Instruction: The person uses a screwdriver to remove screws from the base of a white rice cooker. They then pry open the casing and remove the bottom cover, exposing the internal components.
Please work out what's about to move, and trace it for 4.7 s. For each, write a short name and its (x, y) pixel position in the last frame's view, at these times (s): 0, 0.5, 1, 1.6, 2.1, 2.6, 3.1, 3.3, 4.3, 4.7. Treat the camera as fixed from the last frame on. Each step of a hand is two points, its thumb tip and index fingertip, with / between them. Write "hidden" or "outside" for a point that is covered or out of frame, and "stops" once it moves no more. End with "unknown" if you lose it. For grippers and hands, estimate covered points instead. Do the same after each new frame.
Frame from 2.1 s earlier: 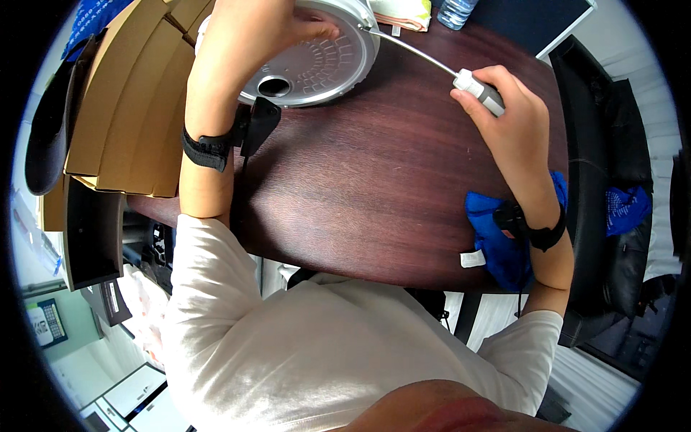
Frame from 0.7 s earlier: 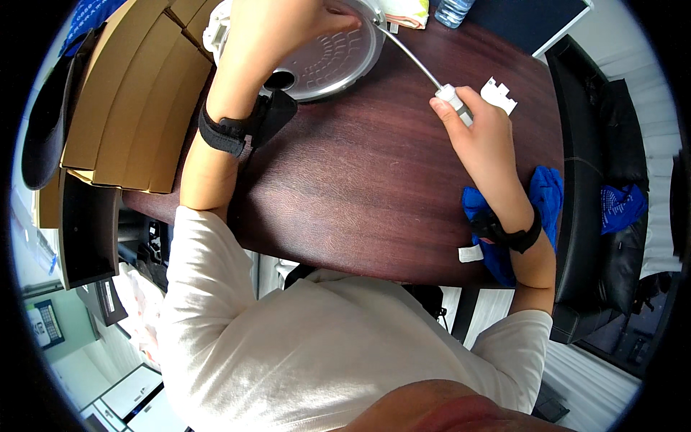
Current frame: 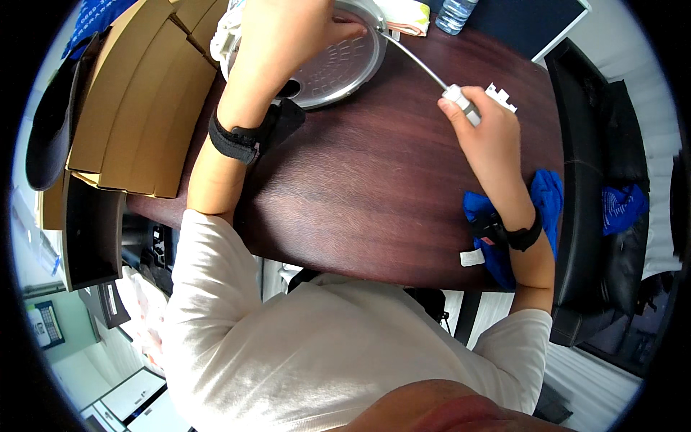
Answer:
white rice cooker: (321, 49) (319, 50) (317, 48) (313, 50) (280, 54) (251, 61) (250, 59) (249, 60) (297, 38) (276, 54)
screwdriver with gray and white handle: (447, 90) (448, 83) (440, 85) (446, 86) (432, 100) (401, 64) (340, 49) (339, 50) (403, 32) (400, 57)
left hand: (348, 21)/outside (353, 20)/outside (352, 16)/outside (346, 16)/outside (275, 24)/outside (227, 59)/(174, 44) (222, 65)/(184, 34) (214, 63)/(186, 31) (279, 50)/(230, 18) (301, 46)/outside
right hand: (440, 100)/(454, 100) (441, 93)/(456, 89) (434, 94)/(440, 98) (444, 93)/(446, 108) (431, 103)/(440, 122) (370, 84)/(391, 90) (316, 66)/(325, 53) (318, 65)/(326, 68) (378, 44)/(380, 38) (393, 73)/(397, 66)

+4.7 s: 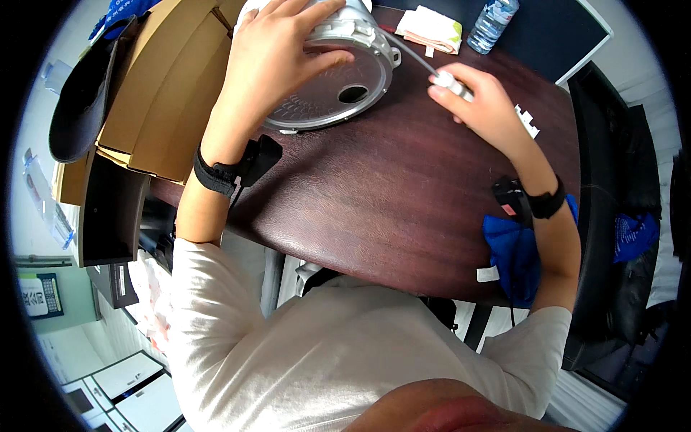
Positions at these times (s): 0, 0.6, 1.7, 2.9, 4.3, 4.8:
white rice cooker: (324, 60) (310, 56) (310, 57) (312, 57) (307, 55) (307, 54)
screwdriver with gray and white handle: (437, 76) (451, 75) (436, 74) (432, 77) (415, 82) (407, 88)
left hand: (347, 56)/(346, 0) (325, 37)/outside (329, 35)/outside (332, 30)/outside (325, 28)/outside (324, 28)/outside
right hand: (430, 91)/(433, 83) (447, 95)/(457, 75) (430, 92)/(442, 72) (422, 91)/(442, 97) (402, 94)/(424, 100) (393, 100)/(404, 109)

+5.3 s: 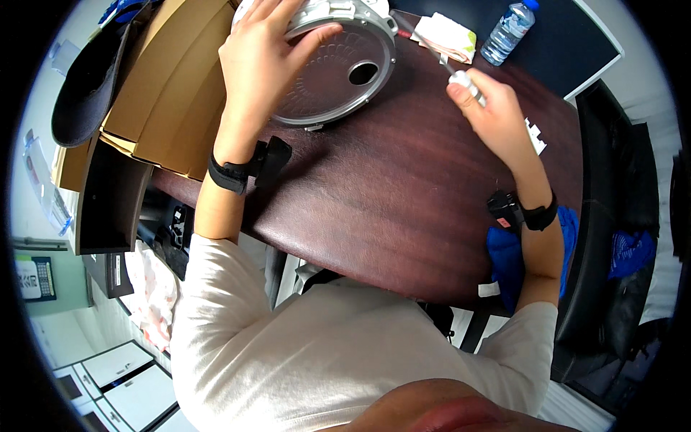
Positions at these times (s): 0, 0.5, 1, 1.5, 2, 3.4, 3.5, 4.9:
white rice cooker: (326, 54) (324, 50) (323, 46) (312, 55) (349, 53) (402, 89) (401, 93) (398, 53)
screwdriver with gray and white handle: (453, 73) (510, 48) (523, 48) (543, 70) (572, 117) (498, 139) (498, 139) (505, 153)
left hand: (339, 30)/outside outside outside (255, 0)/(260, 7) outside (359, 87)/(308, 20) (363, 105)/(310, 22) outside
right hand: (445, 86)/(456, 92) (501, 48)/(493, 75) (519, 49)/(505, 71) (541, 50)/(530, 71) (556, 119)/(568, 141) (496, 147)/(505, 150) (495, 145)/(504, 149) (506, 168)/(513, 158)

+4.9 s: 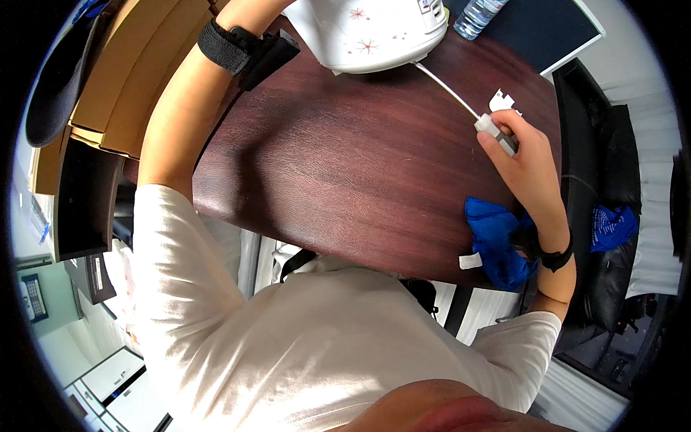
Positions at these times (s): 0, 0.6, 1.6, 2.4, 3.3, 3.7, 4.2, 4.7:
white rice cooker: (367, 24) (369, 24) (392, 45) (391, 41) (338, 14) (317, 10) (306, 20) (309, 29)
screwdriver with gray and white handle: (480, 120) (492, 86) (454, 107) (443, 115) (468, 1) outside outside outside
left hand: outside outside (447, 23)/outside (452, 15)/outside outside outside outside outside
right hand: (482, 135)/(490, 126) (497, 104)/(511, 97) (454, 114)/(469, 116) (441, 123)/(454, 131) outside outside outside outside

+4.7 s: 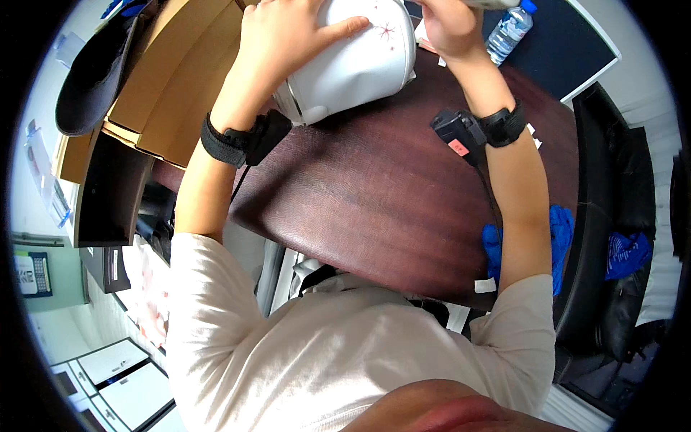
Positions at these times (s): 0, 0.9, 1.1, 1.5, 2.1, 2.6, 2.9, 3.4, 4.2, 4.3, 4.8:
white rice cooker: (343, 56) (342, 48) (344, 46) (344, 47) (337, 43) (341, 41) (339, 43) (348, 48) (346, 62) (344, 57) (358, 44)
screwdriver with gray and white handle: (475, 2) (485, 1) outside (479, 2) (477, 16) outside outside outside (299, 1) outside outside
left hand: (361, 26)/outside (366, 32)/outside (362, 37)/outside (355, 51)/outside (346, 34)/outside (352, 45)/outside (350, 43)/outside (359, 45)/outside (348, 52)/(324, 20) (347, 44)/(324, 10) (353, 46)/outside
right hand: outside outside/(469, 8) outside/(455, 3) outside/(460, 2) outside/(465, 17) outside outside outside (283, 1)/outside outside outside

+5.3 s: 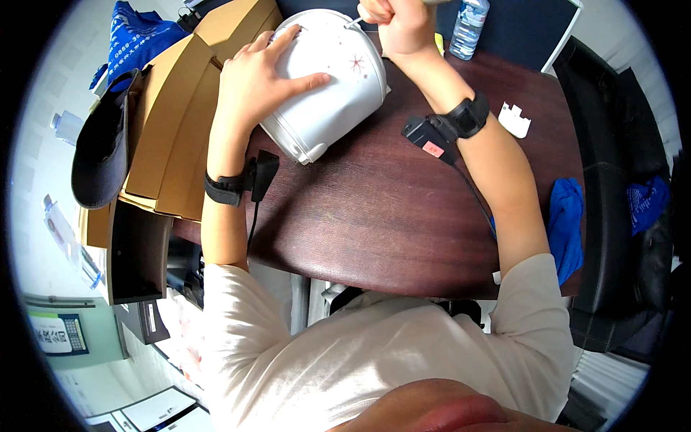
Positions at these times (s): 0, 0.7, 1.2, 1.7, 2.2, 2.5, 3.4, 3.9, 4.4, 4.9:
white rice cooker: (321, 85) (320, 85) (316, 91) (318, 87) (313, 87) (321, 81) (319, 83) (340, 85) (364, 122) (371, 144)
screwdriver with gray and white handle: (389, 8) (366, 25) hidden hidden hidden (355, 22) (366, 21) (483, 8) (524, 61) (551, 98)
left hand: (324, 82)/(294, 30) (320, 82)/(291, 27) (323, 80)/(296, 27) (322, 78)/(294, 27) (319, 76)/(289, 25) (322, 72)/(292, 21) (314, 77)/(286, 29) (350, 110)/(342, 43) (353, 160)/(330, 75) (328, 161)/(346, 114)
right hand: outside/(385, 3) outside/(384, 0) outside outside outside outside outside outside/(474, 3) (520, 33)/(522, 62) (536, 55)/(545, 100)

